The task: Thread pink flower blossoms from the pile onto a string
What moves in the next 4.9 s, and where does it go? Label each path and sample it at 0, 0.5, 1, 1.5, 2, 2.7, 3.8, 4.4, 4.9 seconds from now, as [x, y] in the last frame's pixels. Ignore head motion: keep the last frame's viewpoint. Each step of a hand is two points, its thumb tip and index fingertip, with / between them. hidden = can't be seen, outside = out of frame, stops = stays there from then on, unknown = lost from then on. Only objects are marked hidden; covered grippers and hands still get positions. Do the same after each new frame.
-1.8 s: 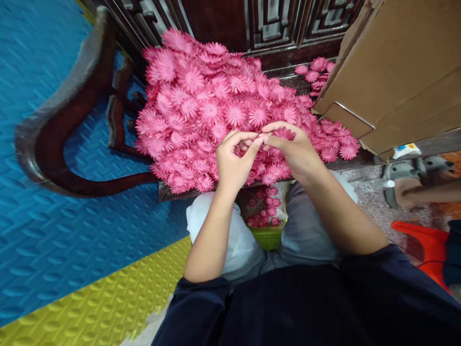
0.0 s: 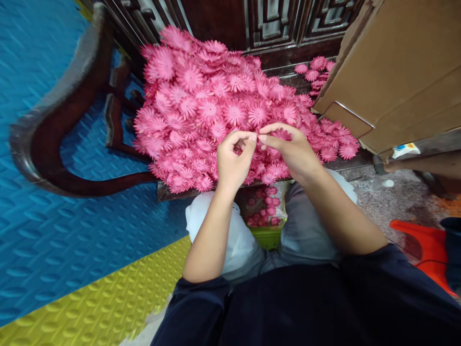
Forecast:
pink flower blossom stack: [259, 140] [259, 141] [258, 141] [257, 142] [256, 142] [263, 137] [281, 121] [279, 120] [288, 94]
left hand: [259, 134]/[258, 140] [259, 136]/[259, 139] [253, 143]/[254, 146] [254, 143]/[254, 144] [258, 140]/[253, 143] [249, 135]/[244, 141] [209, 117]/[205, 124] [227, 130]/[223, 128] [231, 135]/[231, 132]
right hand: [257, 137]/[261, 134] [258, 137]/[260, 136] [258, 140]/[259, 137] [256, 142]/[255, 140] [256, 141]/[255, 140] [263, 133]/[265, 134] [287, 115]/[288, 118] [280, 119]/[283, 120] [292, 95]/[287, 96]

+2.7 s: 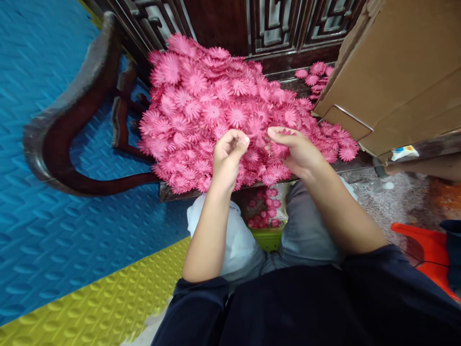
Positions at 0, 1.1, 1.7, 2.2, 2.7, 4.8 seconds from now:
pink flower blossom stack: [265, 138] [282, 124] [280, 122] [288, 98] [287, 101] [281, 117]
left hand: [252, 136]/[246, 142] [213, 119]/[209, 126] [230, 131]/[225, 130] [233, 136]/[234, 134] [252, 144]/[252, 143] [281, 125]/[283, 134]
right hand: [265, 135]/[267, 136] [288, 118]/[289, 120] [281, 121]/[284, 123] [292, 99]/[288, 99] [298, 92]/[269, 107] [294, 83]/[271, 103]

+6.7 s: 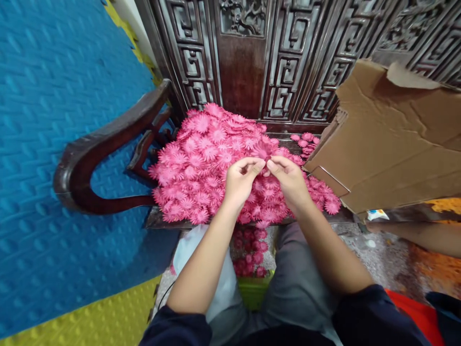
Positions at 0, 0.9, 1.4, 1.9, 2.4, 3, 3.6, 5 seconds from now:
pink flower blossom stack: [265, 163] [266, 164] [268, 164] [295, 148] [272, 164] [268, 153] [266, 158] [281, 160]
left hand: [268, 161]/[265, 162] [264, 164]/[262, 167] [263, 163]/[260, 168] [228, 145]/[225, 154] [271, 166]/[267, 164] [252, 159]/[253, 163] [263, 159]/[256, 156] [238, 150]/[240, 155]
right hand: [267, 163]/[266, 161] [267, 162]/[261, 166] [273, 162]/[270, 164] [298, 156]/[297, 160] [270, 163]/[268, 161] [277, 160]/[275, 160] [271, 163]/[271, 162] [292, 157]/[291, 159]

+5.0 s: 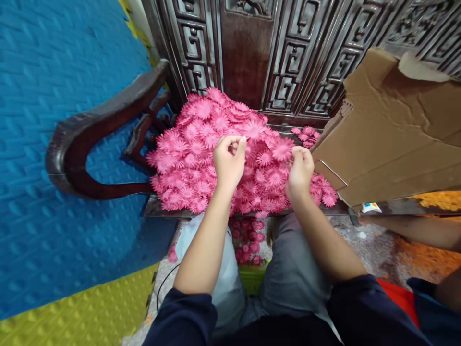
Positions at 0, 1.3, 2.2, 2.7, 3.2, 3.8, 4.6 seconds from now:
pink flower blossom stack: [284, 151] [272, 154] [272, 152] [275, 149] [272, 145] [267, 152] [267, 152]
left hand: [242, 138]/[243, 144] [270, 153]/[274, 155] [270, 150]/[271, 159] [275, 151]/[275, 153] [274, 151]/[271, 153] [264, 154]/[266, 155] [265, 151]/[267, 154]
right hand: [295, 148]/[294, 150] [274, 155]/[274, 155] [278, 154]/[280, 158] [275, 153]/[278, 148] [272, 154]/[274, 148] [268, 156]/[269, 151] [269, 156]/[268, 153]

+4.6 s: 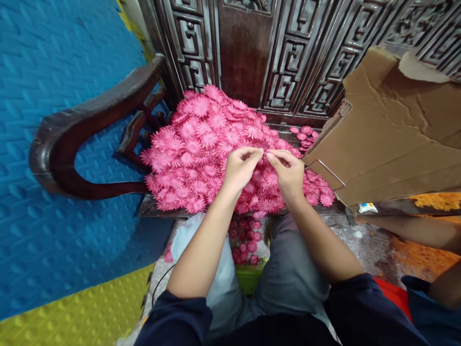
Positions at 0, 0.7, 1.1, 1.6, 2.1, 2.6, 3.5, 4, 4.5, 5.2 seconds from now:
left hand: [264, 150]/[265, 154] [264, 155]/[265, 156] [270, 158]/[263, 159] [267, 155]/[265, 150] [264, 152]/[265, 151] [246, 145]/[250, 147] [264, 155]/[264, 151] [266, 153]/[267, 152] [265, 152]/[267, 153] [264, 153]/[266, 155]

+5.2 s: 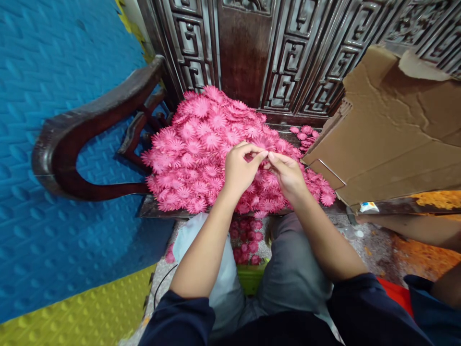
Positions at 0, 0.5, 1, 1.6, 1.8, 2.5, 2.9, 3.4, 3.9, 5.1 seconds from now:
pink flower blossom stack: [267, 153] [267, 148] [261, 155] [263, 153] [265, 154] [265, 151] [263, 152] [262, 154] [283, 138] [267, 154]
left hand: [265, 153]/[267, 155] [261, 152]/[263, 156] [233, 141]/[235, 145] [255, 148]/[257, 146] [264, 154]/[266, 152] [269, 155]/[268, 154] [262, 155]/[264, 158] [245, 146]/[247, 151] [211, 135]/[217, 137] [266, 155]/[265, 157]
right hand: [269, 155]/[266, 153] [270, 151]/[265, 156] [265, 155]/[265, 162] [265, 157]/[266, 157] [266, 156]/[266, 155] [270, 157]/[270, 157] [266, 158]/[267, 155] [268, 155]/[269, 156] [283, 148]/[284, 151] [269, 158]/[269, 156]

